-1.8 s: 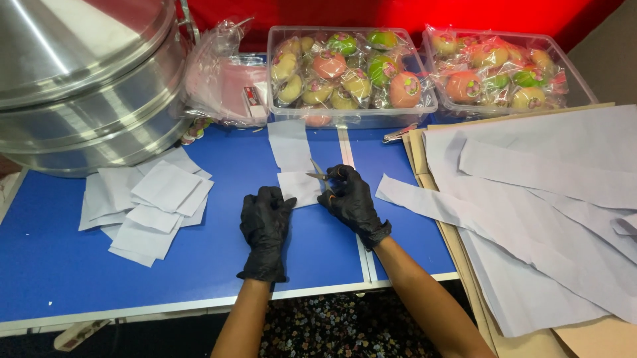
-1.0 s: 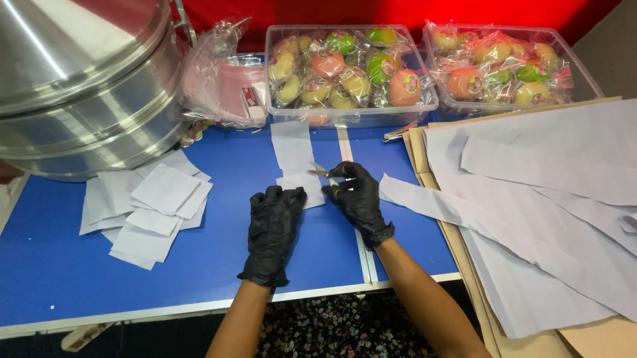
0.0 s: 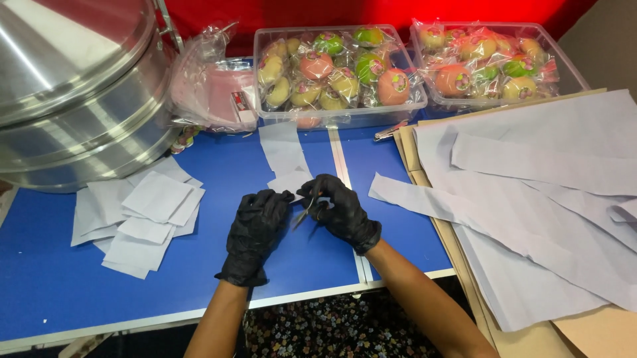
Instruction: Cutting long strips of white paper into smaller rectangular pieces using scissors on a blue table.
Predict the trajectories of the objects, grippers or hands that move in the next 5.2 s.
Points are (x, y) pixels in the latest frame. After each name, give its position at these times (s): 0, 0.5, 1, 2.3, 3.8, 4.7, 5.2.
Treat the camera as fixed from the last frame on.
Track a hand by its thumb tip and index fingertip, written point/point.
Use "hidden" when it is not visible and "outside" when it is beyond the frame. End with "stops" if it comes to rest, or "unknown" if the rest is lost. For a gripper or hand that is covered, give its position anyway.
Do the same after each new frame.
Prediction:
orange-handled scissors: (311, 206) (303, 224) (324, 191) (316, 173) (308, 178) (316, 181) (324, 177)
short folded white paper strip: (287, 163) (292, 164) (269, 164) (227, 159) (256, 161) (264, 167) (269, 170)
left hand: (282, 203)/(287, 197) (282, 209)/(284, 203) (292, 169)/(290, 167) (257, 153)/(249, 140) (283, 151)/(291, 161) (295, 144)/(303, 159) (309, 165)/(313, 176)
right hand: (305, 198)/(312, 190) (295, 206)/(304, 200) (305, 200)/(316, 182) (301, 186)/(301, 178) (320, 195)/(299, 208) (331, 208)/(313, 208) (332, 184)/(323, 187)

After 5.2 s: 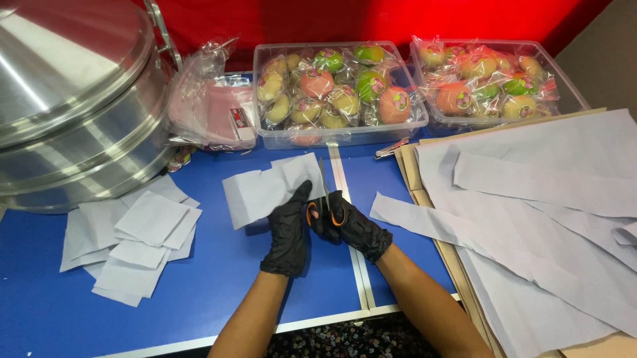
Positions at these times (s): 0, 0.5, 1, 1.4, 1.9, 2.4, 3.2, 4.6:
orange-handled scissors: (324, 195) (342, 178) (371, 172) (383, 174) (299, 278) (352, 181) (315, 193) (315, 198)
short folded white paper strip: (269, 189) (271, 190) (290, 181) (310, 149) (284, 197) (284, 186) stops
white paper rectangle: hidden hidden hidden (181, 186) (112, 215) stops
left hand: (309, 184)/(313, 194) (312, 193)/(304, 183) (326, 190)/(300, 171) (174, 206)/(174, 193) (266, 245)/(265, 204) (276, 216)/(272, 202) (290, 214)/(276, 215) (289, 210)/(275, 208)
right hand: (333, 202)/(324, 205) (342, 183)/(329, 195) (329, 183)/(344, 172) (363, 166)/(374, 162) (293, 254)/(288, 256) (315, 208)/(324, 183) (311, 203)/(317, 186) (311, 205)/(316, 185)

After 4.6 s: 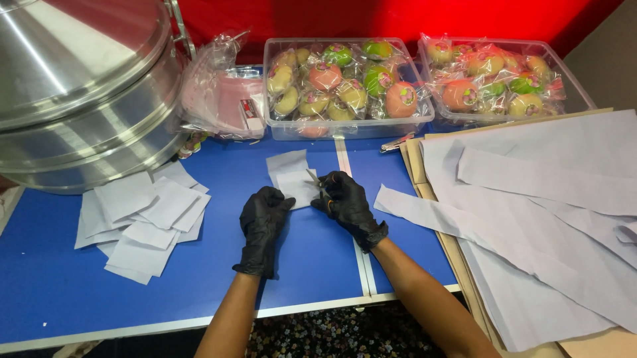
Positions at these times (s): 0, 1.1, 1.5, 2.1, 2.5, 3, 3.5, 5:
orange-handled scissors: (320, 187) (319, 185) (322, 185) (320, 185) (318, 185) (320, 182) (319, 169) (344, 161)
short folded white paper strip: (293, 179) (303, 183) (305, 184) (304, 183) (306, 183) (307, 181) (303, 192) (310, 169)
left hand: (295, 200)/(281, 198) (297, 203)/(281, 197) (301, 202)/(285, 196) (299, 204)/(285, 198) (300, 204)/(283, 197) (298, 212)/(311, 188) (284, 205)/(298, 178) (303, 184)/(293, 182)
right hand: (317, 194)/(323, 175) (318, 195)/(326, 177) (322, 198)/(329, 177) (317, 201)/(327, 178) (317, 201)/(325, 179) (321, 194)/(327, 175) (318, 179)/(323, 160) (331, 164)/(349, 148)

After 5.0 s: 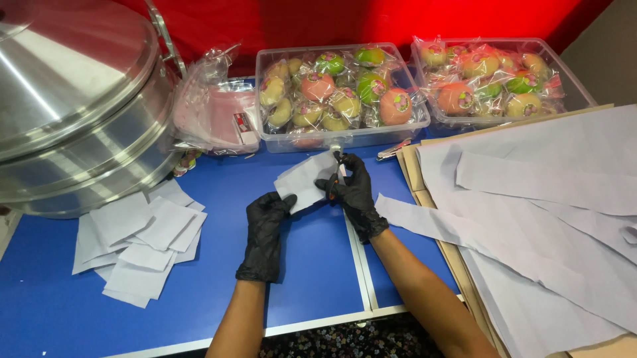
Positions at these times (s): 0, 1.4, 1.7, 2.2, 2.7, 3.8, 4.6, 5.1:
orange-handled scissors: (339, 171) (336, 170) (333, 169) (346, 172) (302, 209) (301, 205) stops
short folded white paper strip: (306, 181) (298, 181) (297, 181) (313, 190) (244, 164) (264, 168) (268, 169) (271, 170)
left hand: (299, 197)/(289, 195) (308, 187)/(295, 182) (310, 183)/(299, 184) (324, 194)/(309, 193) (257, 165)/(243, 165) (274, 172)/(263, 170) (280, 169)/(267, 170) (285, 168)/(271, 171)
right hand: (327, 175)/(344, 158) (318, 180)/(336, 167) (315, 178)/(333, 167) (330, 170)/(351, 154) (301, 215)/(299, 208) (298, 230)/(299, 209) (298, 220)/(297, 222) (299, 213)/(301, 216)

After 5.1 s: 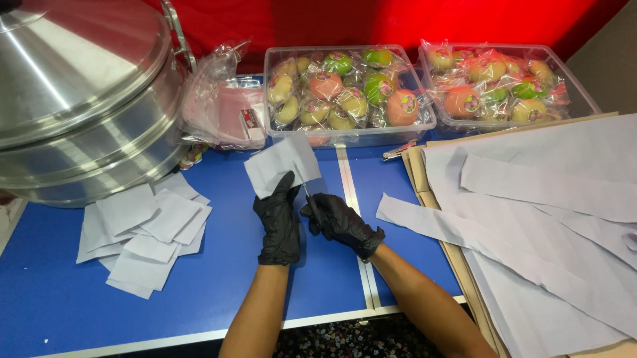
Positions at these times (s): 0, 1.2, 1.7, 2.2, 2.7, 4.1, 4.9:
orange-handled scissors: (309, 197) (319, 190) (322, 188) (344, 178) (356, 164) (317, 197) (322, 190)
short folded white paper strip: (280, 165) (290, 171) (293, 172) (297, 173) (325, 208) (272, 165) (283, 165)
small white paper scrap: hidden hidden (326, 168) (350, 155) hidden (350, 173) (350, 173)
left hand: (294, 163)/(279, 166) (307, 167)/(293, 173) (314, 172)/(296, 174) (319, 177)/(297, 175) (320, 218)/(313, 201) (277, 164)/(269, 166) (285, 168)/(273, 173)
right hand: (306, 209)/(307, 213) (319, 207)/(312, 201) (321, 198)/(313, 200) (338, 185)/(332, 176) (324, 190)/(334, 173) (330, 192)/(308, 219) (332, 184)/(305, 217)

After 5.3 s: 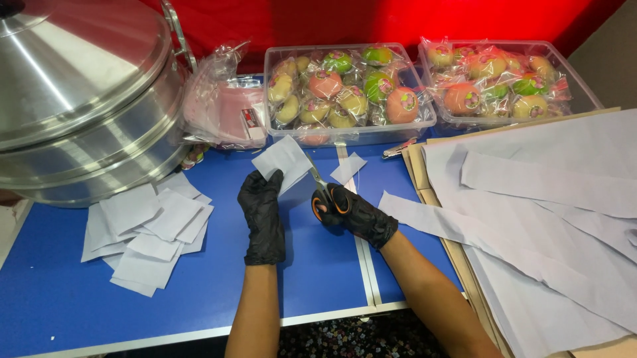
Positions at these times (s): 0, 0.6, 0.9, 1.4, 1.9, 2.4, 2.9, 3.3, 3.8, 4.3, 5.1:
orange-handled scissors: (321, 185) (324, 183) (327, 184) (327, 184) (330, 182) (334, 182) (335, 181) (370, 154) (373, 156) (347, 177) (383, 184)
short folded white paper strip: (283, 164) (293, 167) (294, 167) (294, 167) (298, 169) (303, 171) (306, 172) (309, 175) (291, 171) (123, 214) (134, 228)
long white paper strip: (503, 246) (503, 246) (503, 246) (503, 246) (503, 246) (503, 246) (503, 246) (503, 246) (503, 246) (503, 246) (523, 272)
left hand: (287, 165)/(275, 171) (296, 168)/(282, 173) (296, 170)/(283, 174) (295, 172)/(282, 174) (299, 173)/(286, 175) (304, 176)/(291, 176) (307, 176)/(295, 173) (308, 179)/(294, 174) (292, 175)/(273, 166) (120, 220)/(92, 211) (304, 210)/(296, 193)
right hand: (334, 186)/(311, 208) (337, 184)/(307, 202) (341, 181)/(310, 204) (331, 188)/(308, 210) (333, 192)/(312, 198) (344, 187)/(319, 195) (340, 181)/(322, 203) (354, 164)/(348, 168) (338, 169)/(350, 162) (327, 190)/(337, 180) (393, 197)/(390, 181)

